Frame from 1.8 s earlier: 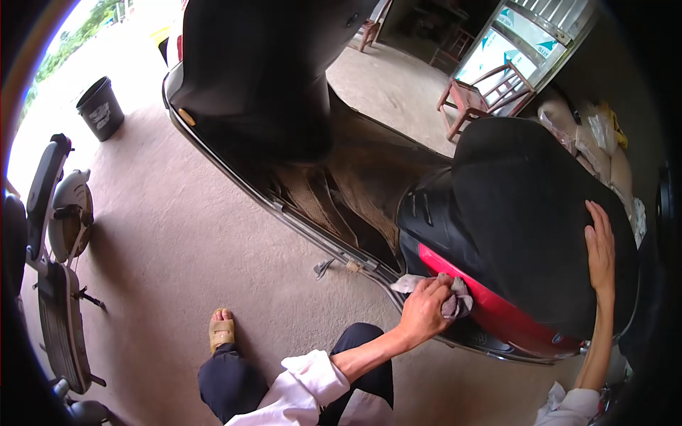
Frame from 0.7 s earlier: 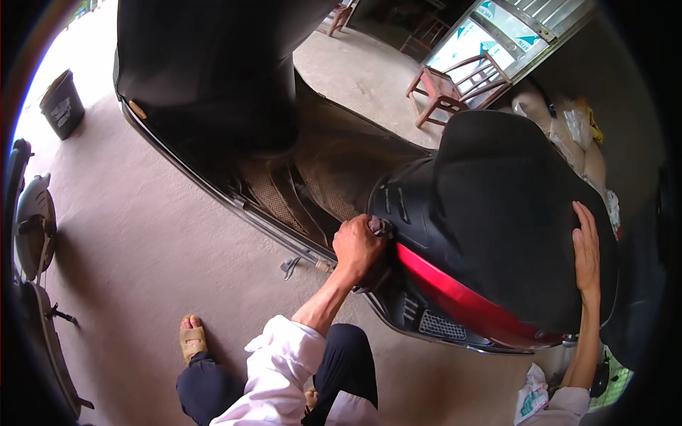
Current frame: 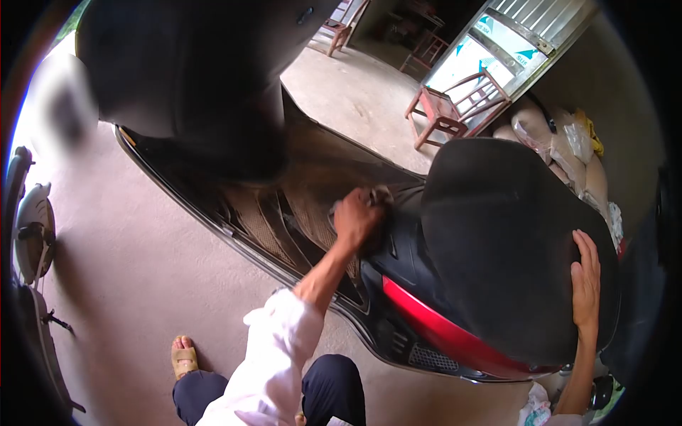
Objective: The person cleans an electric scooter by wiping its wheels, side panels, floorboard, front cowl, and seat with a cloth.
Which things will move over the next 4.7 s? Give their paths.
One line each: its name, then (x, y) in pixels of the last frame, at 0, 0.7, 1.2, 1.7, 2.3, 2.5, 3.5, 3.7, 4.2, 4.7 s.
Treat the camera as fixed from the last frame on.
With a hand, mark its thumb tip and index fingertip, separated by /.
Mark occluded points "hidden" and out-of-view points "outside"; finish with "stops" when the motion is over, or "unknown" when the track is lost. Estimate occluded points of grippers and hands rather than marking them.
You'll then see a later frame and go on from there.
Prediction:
grey-pink cleaning cloth: (375, 211) (406, 171) (400, 271) (373, 235) (363, 245) (356, 244) (386, 366) (366, 337) (450, 386) (383, 329)
left hand: (381, 204)/(366, 201) (421, 172)/(407, 166) (409, 274)/(400, 258) (385, 209)/(374, 197) (384, 216)/(371, 208) (376, 221)/(365, 214) (379, 347)/(384, 338) (361, 323)/(356, 314) (433, 399)/(434, 383) (362, 337)/(360, 325)
right hand: (577, 265)/(578, 235) (579, 264)/(577, 236) (576, 263)/(579, 235) (576, 264)/(577, 236) (577, 263)/(578, 235) (577, 262)/(577, 235) (398, 367)/(418, 346) (381, 340)/(388, 323) (477, 382)/(482, 372) (381, 349)/(383, 336)

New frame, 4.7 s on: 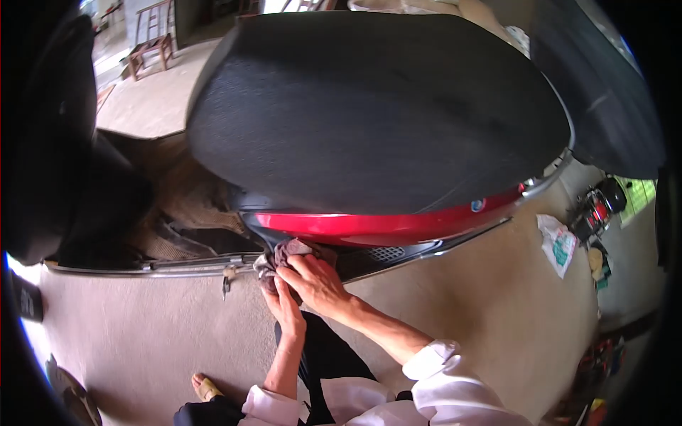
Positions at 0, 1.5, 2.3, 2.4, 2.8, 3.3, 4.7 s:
grey-pink cleaning cloth: (288, 261) (434, 283) (487, 266) (489, 249) (499, 228) (439, 272) (353, 299)
left hand: (277, 279)/(275, 269) (346, 276)/(364, 257) (291, 195)/(263, 132) (279, 190)/(248, 125) unknown
right hand: (294, 280)/(284, 268) (435, 280)/(440, 260) (494, 254)/(495, 238) (515, 230)/(515, 223) (522, 204)/(519, 198) (454, 264)/(465, 257) (371, 279)/(381, 268)

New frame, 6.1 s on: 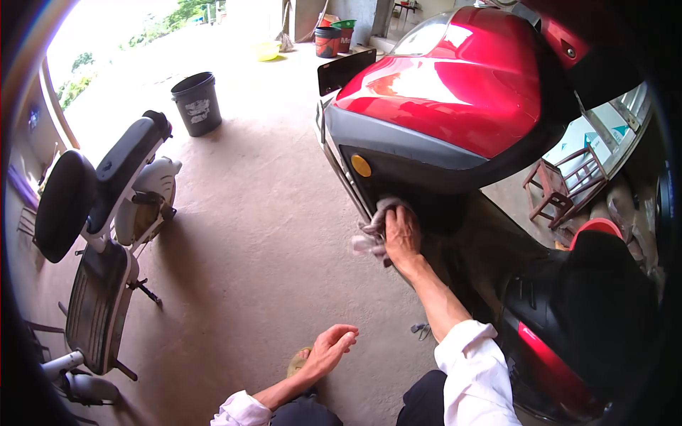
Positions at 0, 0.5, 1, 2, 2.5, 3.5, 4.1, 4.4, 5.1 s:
grey-pink cleaning cloth: (378, 229) (370, 213) (431, 261) (347, 203) (432, 228) (411, 270) (362, 240) (433, 305) (357, 260)
left hand: (351, 333)/(356, 331) (357, 341)/(362, 339) (359, 348)/(362, 347) (361, 340)/(364, 335) (300, 352)/(304, 348) (379, 389)/(368, 386) (372, 392)/(365, 390) (373, 420)/(364, 415) outside
right hand: (388, 226)/(386, 215) (367, 211)/(375, 188) (449, 238)/(455, 228) (381, 185)/(375, 177) (473, 214)/(458, 203) (410, 296)/(407, 291) (370, 254)/(368, 249) (437, 329)/(436, 323) (368, 268)/(363, 267)

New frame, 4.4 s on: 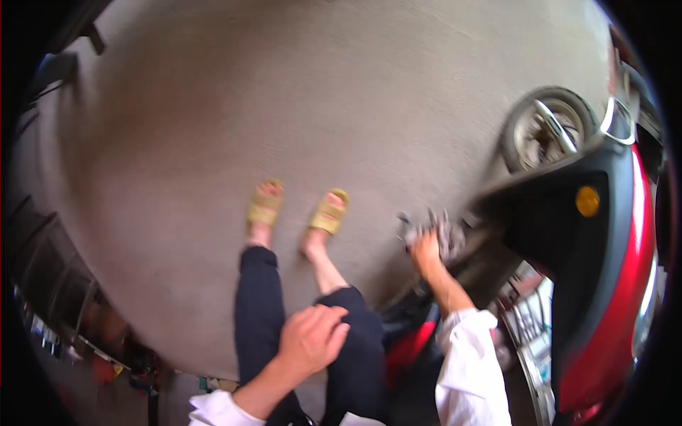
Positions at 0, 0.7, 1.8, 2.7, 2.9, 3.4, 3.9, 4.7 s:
grey-pink cleaning cloth: (435, 234) (479, 171) (416, 267) (385, 258) (380, 293) (405, 266) (352, 317) (439, 244)
left hand: (343, 325)/(341, 313) (319, 352)/(321, 344) (304, 344)/(305, 337) (275, 366)/(274, 360) (264, 363)/(263, 355) (269, 361)/(267, 354) (274, 357)/(273, 350) (282, 356)/(280, 348)
right hand: (414, 250)/(418, 243) (474, 188)/(472, 180) (400, 280)/(402, 276) (389, 274)/(386, 269) (374, 295)/(377, 292) (399, 275)/(405, 266) (351, 321)/(354, 317) (437, 265)/(437, 260)

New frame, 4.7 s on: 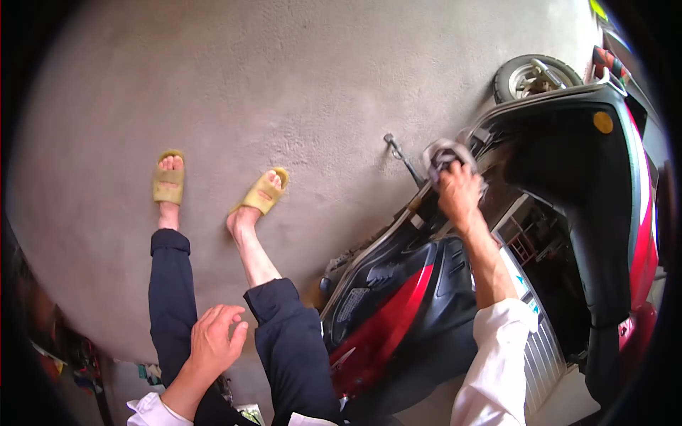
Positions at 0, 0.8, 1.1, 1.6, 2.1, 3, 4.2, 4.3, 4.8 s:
grey-pink cleaning cloth: (449, 163) (444, 134) (410, 173) (417, 169) (324, 292) (333, 320) (325, 377) (317, 390) (327, 359)
left hand: (241, 327)/(238, 314) (233, 324)/(232, 310) (234, 321)/(231, 307) (238, 320)/(234, 306) (217, 330)/(217, 319) (159, 376)/(159, 371) (131, 378)/(130, 374) (126, 379)/(125, 375) (109, 375)/(105, 366)
right hand: (446, 188)/(445, 182) (437, 157)/(437, 149) (416, 184)/(415, 178) (413, 172)/(420, 168) (322, 302)/(321, 292) (328, 330)/(337, 322) (316, 388)/(317, 385) (313, 395)/(315, 392) (316, 366)/(322, 361)

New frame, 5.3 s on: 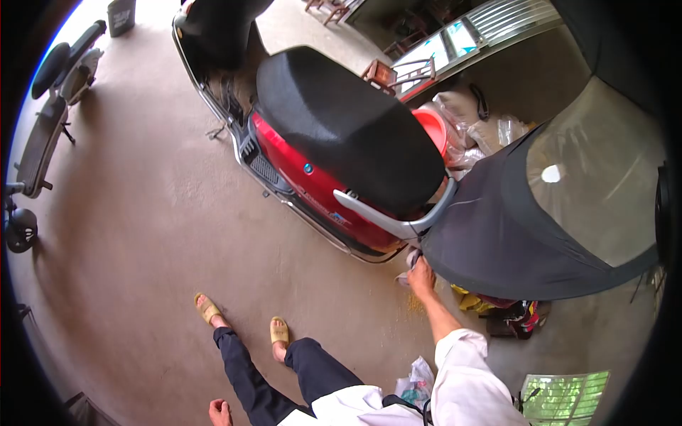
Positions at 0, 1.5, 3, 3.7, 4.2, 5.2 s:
grey-pink cleaning cloth: (411, 266) (411, 389) (519, 257) (498, 278) (521, 276) (409, 285)
left hand: (224, 402)/(221, 398) (377, 387)/(392, 363) (215, 415)/(213, 411) outside outside (112, 393)/(115, 392)
right hand: (410, 267)/(416, 256) (445, 425)/(428, 358) (528, 269)/(535, 266) (522, 271)/(535, 260) (521, 298)/(514, 294) (423, 278)/(413, 270)

